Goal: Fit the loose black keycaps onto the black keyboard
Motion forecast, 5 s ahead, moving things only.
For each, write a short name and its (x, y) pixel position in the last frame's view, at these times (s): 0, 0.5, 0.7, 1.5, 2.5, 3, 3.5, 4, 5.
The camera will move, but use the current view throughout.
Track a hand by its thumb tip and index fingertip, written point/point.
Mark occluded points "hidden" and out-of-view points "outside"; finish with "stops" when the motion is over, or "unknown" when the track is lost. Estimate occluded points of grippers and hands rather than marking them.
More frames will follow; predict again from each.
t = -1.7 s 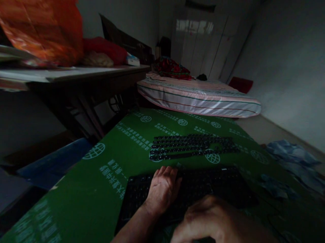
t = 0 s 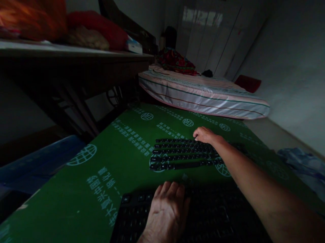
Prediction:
black keycap: (195, 139) (195, 139) (198, 161) (204, 187) (205, 190) (205, 191) (204, 192) (205, 192) hidden
left hand: (184, 196)/(185, 196) (187, 197)/(185, 197) (189, 198)/(186, 193) (191, 199)/(186, 193) (192, 200)/(187, 194) (192, 200)/(187, 193) (192, 200)/(187, 192) (191, 199)/(187, 191) (190, 197)/(186, 189)
right hand: (196, 140)/(193, 138) (195, 141)/(192, 140) (199, 162)/(195, 162) (206, 190)/(201, 189) (206, 192)/(203, 194) (206, 193)/(203, 194) (205, 192)/(203, 194) (206, 192)/(203, 193) (208, 196)/(200, 188)

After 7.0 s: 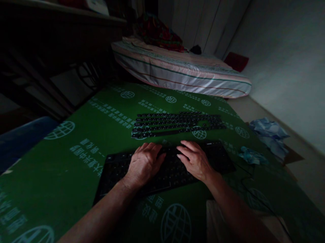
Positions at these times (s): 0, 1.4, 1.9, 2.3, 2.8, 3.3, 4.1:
left hand: (164, 154)/(161, 149) (155, 169)/(155, 158) (131, 183)/(132, 172) (139, 176)/(136, 164) (143, 174)/(138, 163) (149, 163)/(139, 169) (151, 155)/(152, 151)

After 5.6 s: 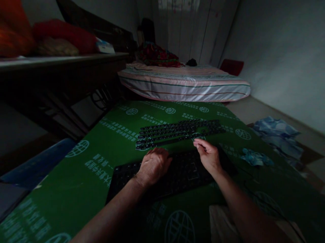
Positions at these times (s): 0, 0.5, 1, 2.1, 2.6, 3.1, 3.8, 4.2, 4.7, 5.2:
left hand: (169, 159)/(166, 160) (177, 157)/(178, 156) (177, 157)/(178, 157) (175, 157)/(176, 157) (169, 158)/(168, 159) (165, 159)/(165, 160) (164, 159)/(165, 160) stops
right hand: (197, 144)/(194, 140) (206, 138)/(206, 135) (207, 138)/(207, 136) (207, 138)/(206, 136) (207, 139)/(205, 136) (205, 139)/(204, 137) (203, 141)/(202, 138) (199, 140)/(198, 139) (189, 126)/(188, 125) (181, 120)/(179, 121)

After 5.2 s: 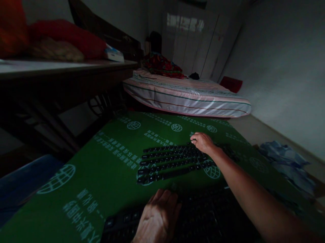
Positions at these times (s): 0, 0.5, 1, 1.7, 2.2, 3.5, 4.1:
black keycap: (192, 143) (188, 143) (188, 141) (199, 192) (200, 195) (200, 197) hidden
left hand: (176, 202)/(177, 207) (176, 204)/(178, 208) (178, 204)/(178, 207) (183, 205)/(180, 203) (184, 205)/(180, 203) (185, 205)/(180, 201) (183, 203)/(181, 200)
right hand: (193, 142)/(190, 143) (189, 144)/(186, 144) (188, 142)/(186, 143) (202, 196)/(199, 196) (202, 198)/(199, 197) (201, 199)/(197, 199) (203, 207)/(195, 197)

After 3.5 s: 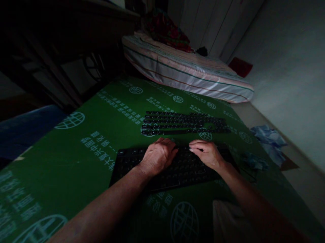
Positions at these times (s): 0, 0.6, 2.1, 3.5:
right hand: (191, 149)/(187, 149) (191, 154)/(185, 147) (186, 157)/(183, 147) (190, 151)/(189, 147)

